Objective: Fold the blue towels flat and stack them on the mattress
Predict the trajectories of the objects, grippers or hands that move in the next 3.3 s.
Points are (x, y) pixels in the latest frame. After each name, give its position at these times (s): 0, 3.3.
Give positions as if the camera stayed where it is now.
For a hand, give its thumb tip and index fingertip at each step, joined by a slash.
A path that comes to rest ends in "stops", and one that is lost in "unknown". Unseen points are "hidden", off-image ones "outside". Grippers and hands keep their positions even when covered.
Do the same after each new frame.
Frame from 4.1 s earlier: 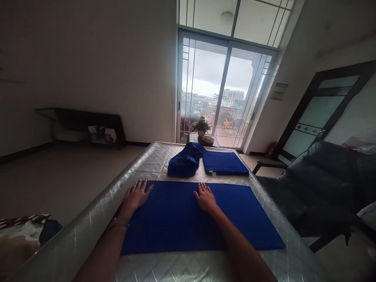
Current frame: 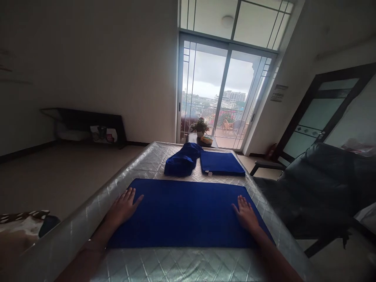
left hand: (141, 199)/(135, 190) (142, 224)/(149, 205)
right hand: (233, 206)/(238, 197) (252, 229)/(255, 217)

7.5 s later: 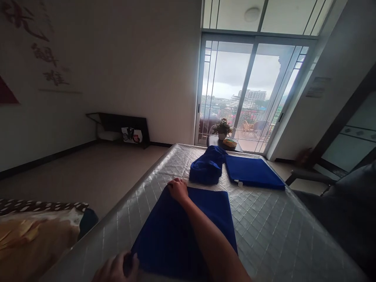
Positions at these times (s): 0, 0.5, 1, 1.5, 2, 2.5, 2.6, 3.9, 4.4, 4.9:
blue towel: (185, 227) (185, 227) (193, 240) (220, 233) (223, 226) (286, 241) (313, 247) (222, 237) (238, 257) outside
right hand: (169, 186)/(168, 185) (177, 180)/(175, 177) (212, 176)/(207, 171) (271, 170)/(264, 162) (294, 171)/(286, 160) (343, 162)/(329, 157) (341, 152)/(329, 147) outside outside outside/(363, 231)

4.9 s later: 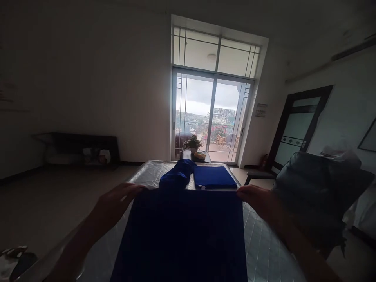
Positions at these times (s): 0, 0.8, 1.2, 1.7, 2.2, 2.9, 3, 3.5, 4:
blue towel: (185, 239) (186, 225) (186, 228) stops
right hand: (238, 194)/(236, 192) (225, 250)/(221, 255) (228, 255)/(222, 258) (217, 239)/(216, 246) (210, 237)/(214, 224) (212, 242)/(212, 226) (211, 241)/(213, 226) (210, 240)/(214, 226) (206, 219)/(210, 209)

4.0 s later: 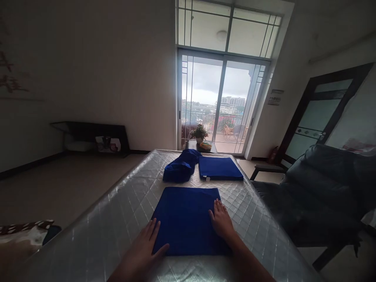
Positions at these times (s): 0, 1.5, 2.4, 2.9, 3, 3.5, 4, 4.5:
right hand: (210, 210)/(215, 200) (209, 195)/(212, 188) (210, 196)/(213, 189) (211, 199)/(212, 190) (211, 198)/(213, 190) stops

